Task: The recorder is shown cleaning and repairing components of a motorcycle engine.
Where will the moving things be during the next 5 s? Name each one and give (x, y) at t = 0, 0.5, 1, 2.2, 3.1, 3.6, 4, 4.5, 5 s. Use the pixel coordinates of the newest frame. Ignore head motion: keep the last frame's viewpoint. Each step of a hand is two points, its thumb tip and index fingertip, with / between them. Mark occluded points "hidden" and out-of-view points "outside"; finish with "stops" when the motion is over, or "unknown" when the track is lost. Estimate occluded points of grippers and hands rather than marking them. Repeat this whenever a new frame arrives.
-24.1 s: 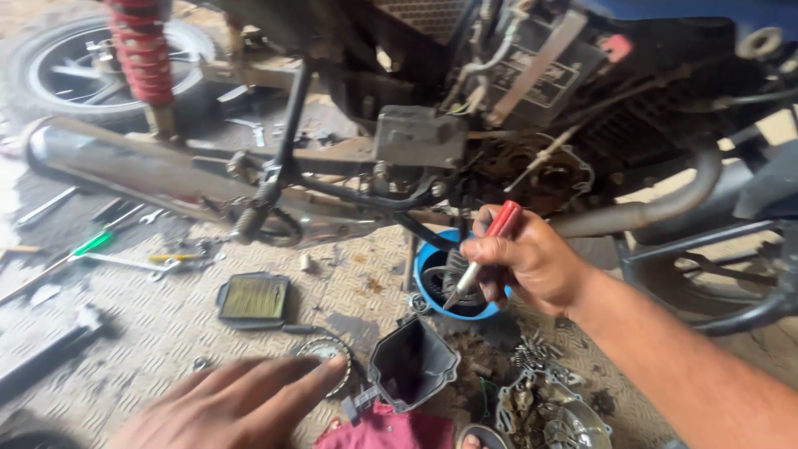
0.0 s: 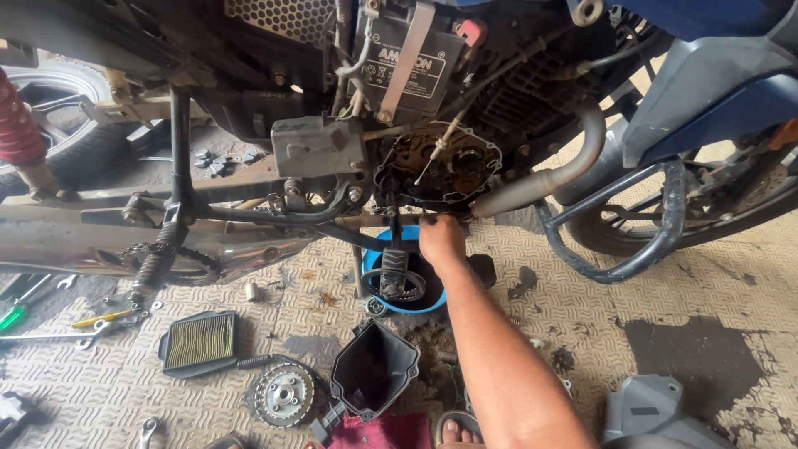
right hand: (422, 217)/(431, 217) (421, 220)/(429, 217) (424, 219)/(434, 213) (437, 219)/(437, 205) (441, 208)/(440, 196) (444, 207)/(444, 196) stops

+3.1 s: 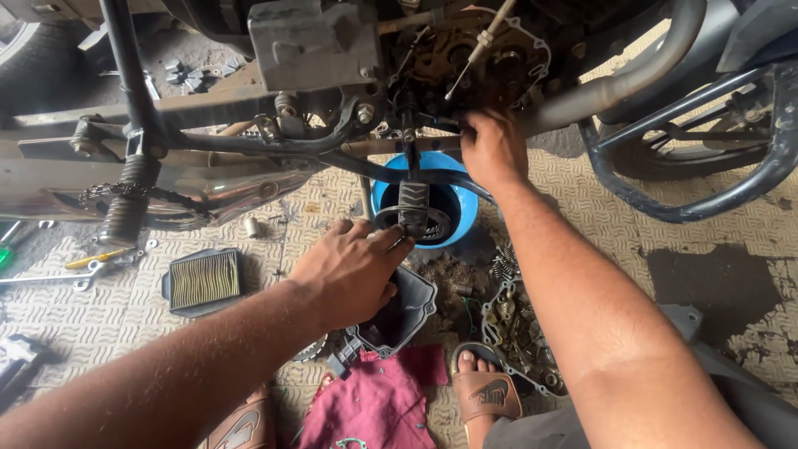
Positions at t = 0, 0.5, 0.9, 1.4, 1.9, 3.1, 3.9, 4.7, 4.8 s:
left hand: (392, 292)/(408, 233) (390, 284)/(401, 238) (394, 285)/(402, 240) (398, 283)/(406, 240) (398, 275)/(409, 232) (387, 246)/(387, 244) (401, 239)/(396, 222) stops
right hand: (467, 133)/(465, 118) (471, 132)/(470, 118) (471, 132)/(471, 119) (470, 134)/(471, 122) (475, 133)/(477, 118) (491, 133)/(497, 130) (469, 139)/(475, 132) (496, 133)/(509, 129) (494, 131)/(504, 129)

